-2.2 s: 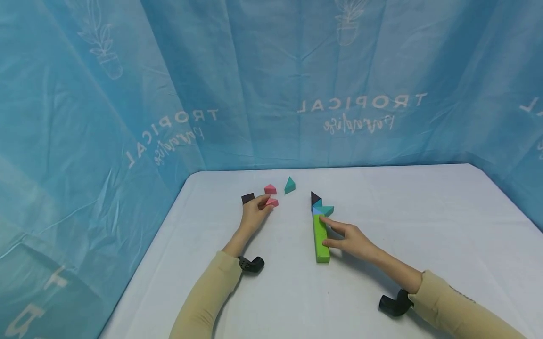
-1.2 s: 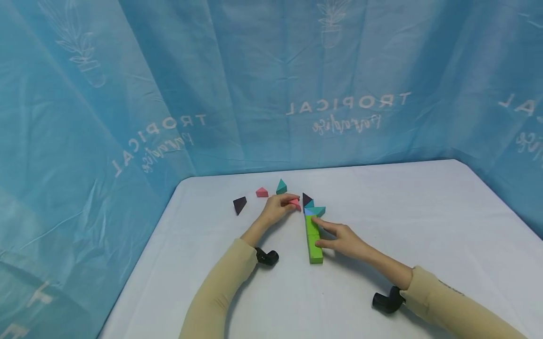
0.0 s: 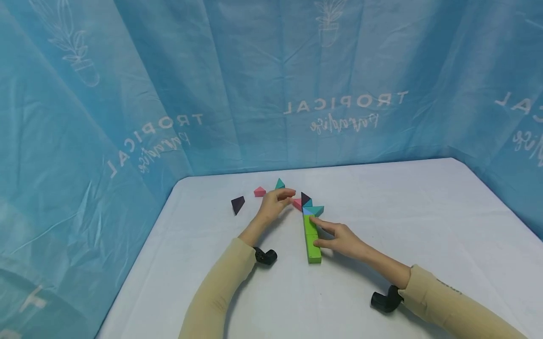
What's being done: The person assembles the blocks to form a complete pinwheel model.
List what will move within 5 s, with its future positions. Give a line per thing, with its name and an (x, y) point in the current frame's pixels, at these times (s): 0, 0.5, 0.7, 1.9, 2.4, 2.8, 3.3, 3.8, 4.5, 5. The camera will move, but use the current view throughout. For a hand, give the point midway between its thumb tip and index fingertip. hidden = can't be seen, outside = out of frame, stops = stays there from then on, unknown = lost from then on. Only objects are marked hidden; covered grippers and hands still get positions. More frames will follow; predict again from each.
dark brown triangular block: (238, 203) (238, 203) (238, 203) (272, 195) (283, 204) (287, 206) (292, 206) stops
left hand: (287, 195) (227, 192) (223, 199) (265, 191) (278, 200) (281, 202) (286, 202) (287, 202) (249, 184) (254, 189)

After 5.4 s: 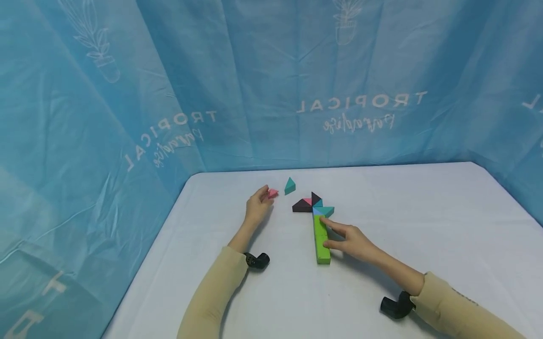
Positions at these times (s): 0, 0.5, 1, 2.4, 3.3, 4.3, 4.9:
small pink triangular block: (272, 193) (276, 197) (274, 196) (276, 196) (275, 194) (271, 193) (291, 193)
left hand: (264, 191) (267, 191) (272, 194) (271, 192) (269, 189) (265, 192) (284, 191)

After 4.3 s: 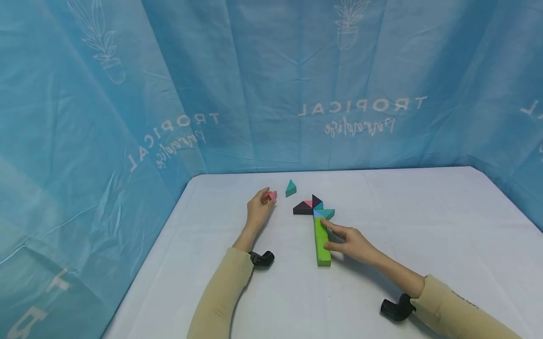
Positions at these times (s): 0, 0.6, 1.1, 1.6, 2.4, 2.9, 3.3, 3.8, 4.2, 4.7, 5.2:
small pink triangular block: (272, 195) (293, 194) (305, 211) (303, 218) (308, 214) stops
teal triangular block: (291, 188) (291, 188) (291, 188) (291, 188) (291, 188) (291, 188) (291, 187) (288, 185) (284, 188) stops
left hand: (267, 194) (286, 193) (298, 209) (297, 214) (300, 210) (297, 200) (287, 181) (284, 179) (281, 181) (272, 180) (274, 186)

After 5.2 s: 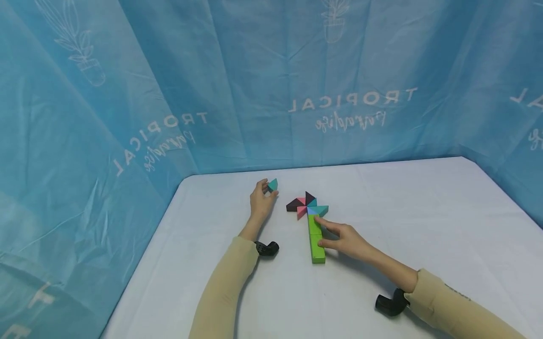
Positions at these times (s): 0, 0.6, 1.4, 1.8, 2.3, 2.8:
teal triangular block: (272, 186) (296, 178) (301, 210) (300, 223) (300, 223) (303, 218)
left hand: (267, 184) (289, 179) (295, 213) (295, 225) (294, 225) (297, 221)

